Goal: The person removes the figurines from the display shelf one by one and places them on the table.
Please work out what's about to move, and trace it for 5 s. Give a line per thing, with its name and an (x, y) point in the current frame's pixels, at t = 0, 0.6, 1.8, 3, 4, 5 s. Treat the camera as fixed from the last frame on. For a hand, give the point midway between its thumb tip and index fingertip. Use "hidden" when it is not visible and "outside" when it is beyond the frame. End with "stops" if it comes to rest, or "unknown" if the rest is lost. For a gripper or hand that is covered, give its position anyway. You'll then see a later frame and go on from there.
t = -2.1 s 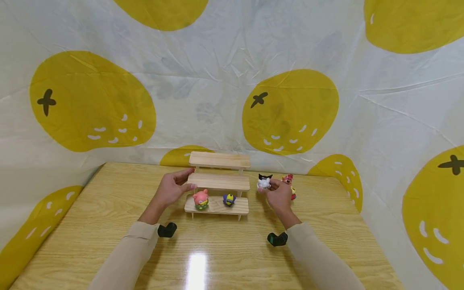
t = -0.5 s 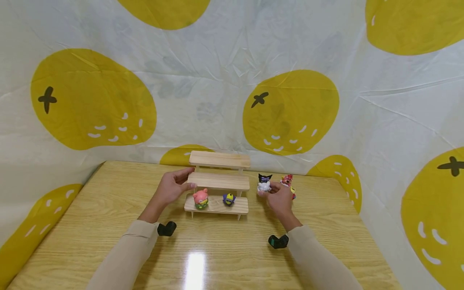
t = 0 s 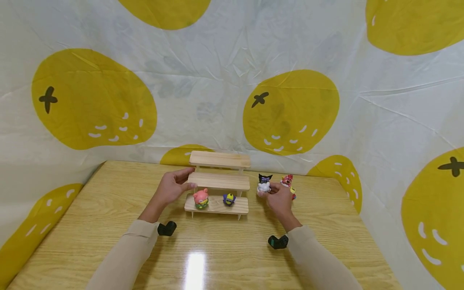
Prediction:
right hand: (267, 189) (267, 189) (267, 190) (273, 191) (248, 202) (231, 199)

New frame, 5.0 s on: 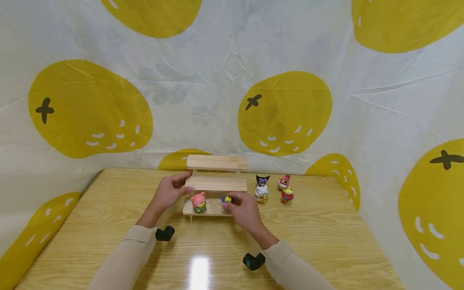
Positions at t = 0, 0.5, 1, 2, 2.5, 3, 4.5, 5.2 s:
blue and yellow figurine: (228, 201) (231, 201) (236, 202) (246, 202) (251, 204) (255, 204) (267, 205) (271, 205)
right hand: (228, 201) (231, 201) (237, 202) (247, 202) (252, 203) (257, 203) (269, 204) (273, 205)

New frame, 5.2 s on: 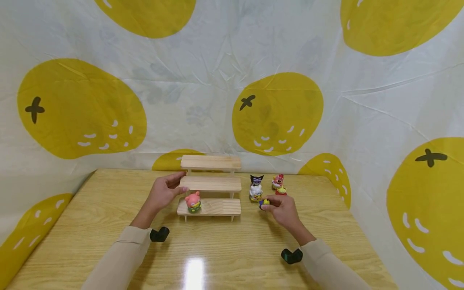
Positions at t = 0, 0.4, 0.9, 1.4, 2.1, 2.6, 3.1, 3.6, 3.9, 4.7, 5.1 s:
blue and yellow figurine: (265, 205) (267, 205) (271, 206) (273, 206) (276, 207) (279, 207) (281, 208) stops
right hand: (267, 204) (270, 204) (274, 205) (276, 205) (279, 205) (281, 206) (284, 207) stops

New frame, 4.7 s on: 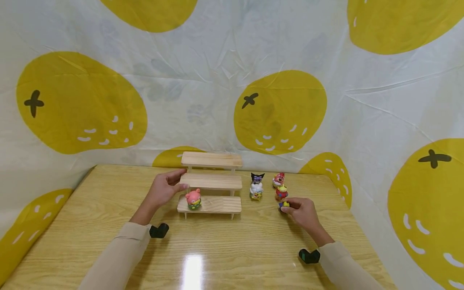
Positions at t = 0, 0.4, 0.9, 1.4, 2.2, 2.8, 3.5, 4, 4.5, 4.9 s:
right hand: (287, 205) (287, 205) (288, 206) (288, 206) (285, 207) (293, 203) (272, 204) (256, 204) (241, 205) (227, 207)

